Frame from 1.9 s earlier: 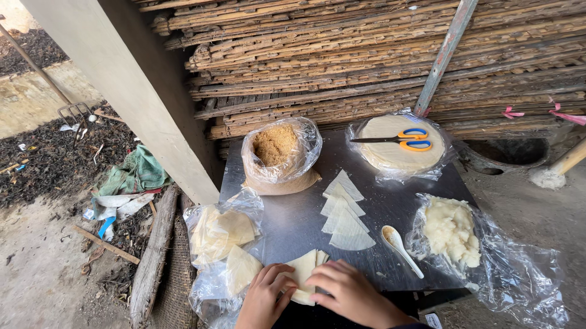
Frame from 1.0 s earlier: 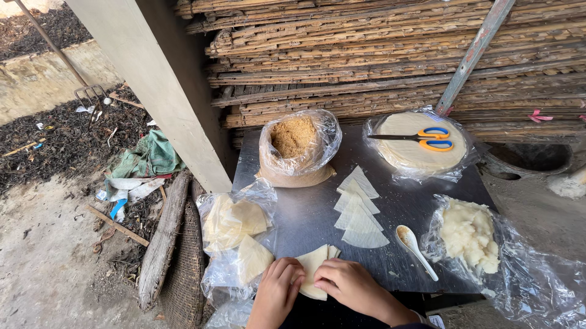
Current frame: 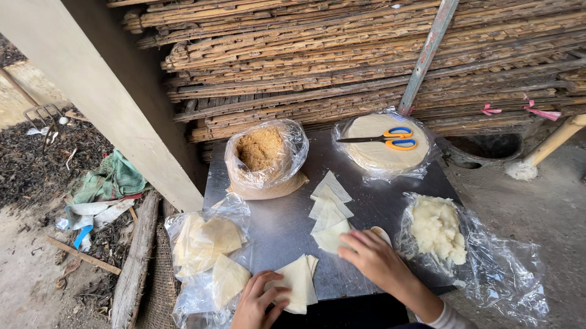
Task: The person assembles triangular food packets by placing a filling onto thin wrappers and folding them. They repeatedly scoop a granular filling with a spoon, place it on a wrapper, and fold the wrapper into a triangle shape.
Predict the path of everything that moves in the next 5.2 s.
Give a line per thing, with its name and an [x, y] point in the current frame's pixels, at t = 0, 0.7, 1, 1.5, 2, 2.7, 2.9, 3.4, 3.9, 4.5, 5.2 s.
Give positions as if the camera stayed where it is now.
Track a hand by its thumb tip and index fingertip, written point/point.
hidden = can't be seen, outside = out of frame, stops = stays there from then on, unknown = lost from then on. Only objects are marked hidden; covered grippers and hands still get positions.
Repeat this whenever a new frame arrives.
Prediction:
thin triangular wrapper: [331, 238] [342, 243] stops
thin triangular wrapper: [295, 281] [295, 282] [297, 276] [338, 258] [350, 266] [345, 256] stops
thin triangular wrapper: hidden hidden hidden [290, 278] [290, 278] [293, 281] [294, 283] [294, 284] [262, 270] [305, 278] [340, 280]
stack of triangular wrappers: [296, 284] [297, 285] [297, 284] [293, 284] [294, 282] [296, 284] [297, 285] [299, 286] [291, 286] [294, 296] [284, 286]
left hand: [286, 302]/[285, 293] [285, 297]/[284, 293] [287, 291]/[284, 286] [295, 309]/[291, 288] [298, 314]/[291, 300] [288, 300]/[283, 298] [287, 294]/[284, 290] [282, 280]/[279, 277] [241, 266]/[236, 256] [285, 286]/[295, 273] [319, 301]/[314, 275]
right hand: [349, 251]/[341, 245] [372, 271]/[362, 258] [342, 288]/[338, 261] [350, 261]/[350, 250] [365, 281]/[360, 268] [348, 280]/[348, 273] [344, 285]/[346, 276] [305, 313]/[303, 293] [298, 318]/[294, 294] [302, 287]/[311, 270] [350, 290]/[348, 282]

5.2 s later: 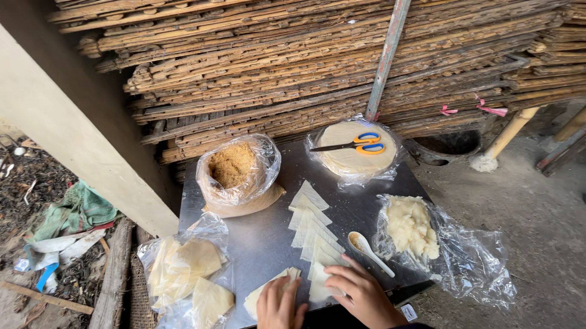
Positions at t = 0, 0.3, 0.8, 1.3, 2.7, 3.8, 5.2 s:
thin triangular wrapper: [322, 282] [337, 280] [340, 284] stops
left hand: [303, 305]/[297, 279] [325, 303]/[323, 295] [326, 305]/[319, 299] [327, 303]/[318, 298] [334, 291]/[315, 262] [338, 289]/[312, 261] [327, 279]/[309, 254]
right hand: [332, 291]/[330, 283] [349, 298]/[347, 285] [396, 276]/[387, 255] [421, 266]/[406, 237] [381, 279]/[363, 267] [357, 269]/[327, 245] [346, 248]/[322, 228]

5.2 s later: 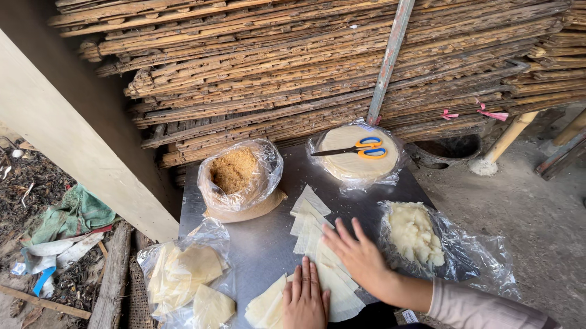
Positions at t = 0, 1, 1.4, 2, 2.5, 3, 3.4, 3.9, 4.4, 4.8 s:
left hand: [328, 290]/[309, 264] [325, 285]/[310, 262] [320, 278]/[308, 256] [317, 273]/[308, 255] [318, 273]/[308, 254] [318, 274]/[309, 254] [318, 274]/[309, 253] [320, 274]/[308, 248] stops
right hand: [347, 259]/[322, 238] [346, 249]/[317, 227] [355, 257]/[316, 247] [435, 266]/[414, 238] [441, 287]/[419, 258] [442, 279]/[433, 258] [443, 279]/[430, 259] [434, 268]/[416, 252] [337, 242]/[320, 234] [341, 240]/[314, 226]

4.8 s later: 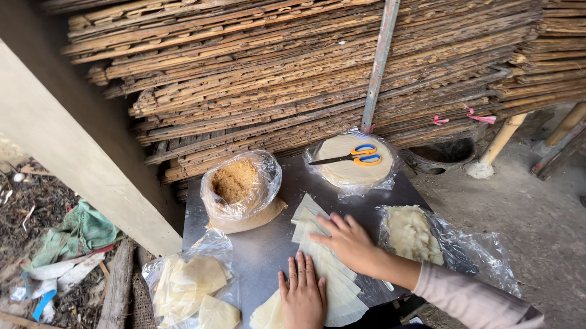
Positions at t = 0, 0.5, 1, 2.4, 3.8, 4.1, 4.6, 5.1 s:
left hand: [323, 276]/[305, 256] [324, 277]/[305, 256] [323, 278]/[305, 257] [318, 283]/[306, 259] [303, 238]/[301, 227] stops
right hand: [340, 244]/[314, 231] [340, 233]/[309, 214] [330, 219]/[310, 204] [450, 283]/[426, 260] [325, 217]/[310, 209] [331, 214]/[310, 200] stops

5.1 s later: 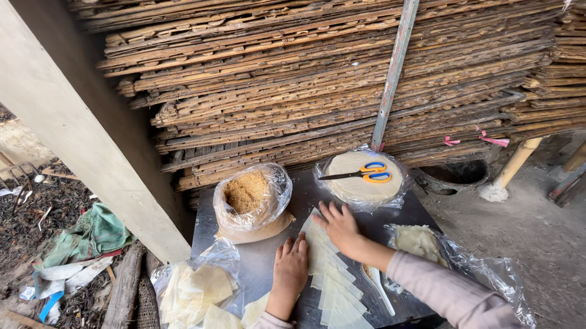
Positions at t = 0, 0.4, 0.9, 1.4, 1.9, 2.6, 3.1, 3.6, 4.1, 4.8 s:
white soup spoon: [377, 284] [377, 284] [377, 284] [377, 284] [370, 278] [271, 190] [255, 188] [310, 266] [355, 320] [363, 310]
left hand: [303, 254]/[302, 242] [305, 252]/[302, 243] [302, 256]/[301, 244] [304, 253]/[301, 243] [309, 295]/[312, 290] outside outside outside outside outside
right hand: [332, 233]/[312, 216] [328, 225]/[311, 207] [333, 226]/[312, 215] [350, 227]/[335, 207] [377, 297]/[378, 282] [288, 193]/[280, 187] [269, 188]/[260, 187] [332, 257]/[321, 259] [380, 322]/[368, 315] [389, 316]/[379, 309]

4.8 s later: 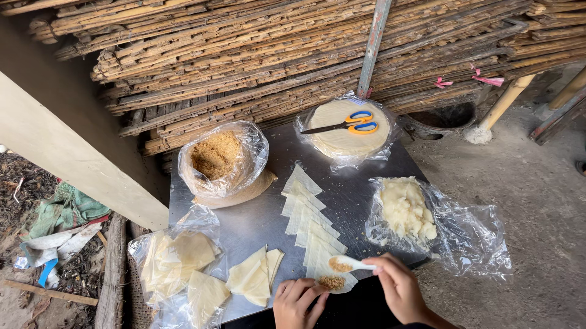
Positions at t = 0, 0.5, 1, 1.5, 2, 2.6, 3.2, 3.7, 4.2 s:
white soup spoon: [351, 264] [364, 238] stops
thin triangular wrapper: [331, 275] [331, 273] [330, 276] [328, 276] [330, 276] [329, 272] [326, 268] [325, 262] [324, 260]
left hand: [325, 294]/[322, 290] [325, 294]/[321, 290] [327, 295]/[324, 291] [329, 296]/[324, 285] [326, 282]/[323, 278] [329, 283]/[327, 277] [327, 278]/[325, 272] [327, 277]/[323, 270] [324, 274]/[322, 267]
right hand: [377, 268]/[367, 262] [385, 260]/[389, 242] [351, 300]/[346, 277] [340, 296]/[339, 274] [338, 283]/[339, 276] [334, 273]/[334, 267] stops

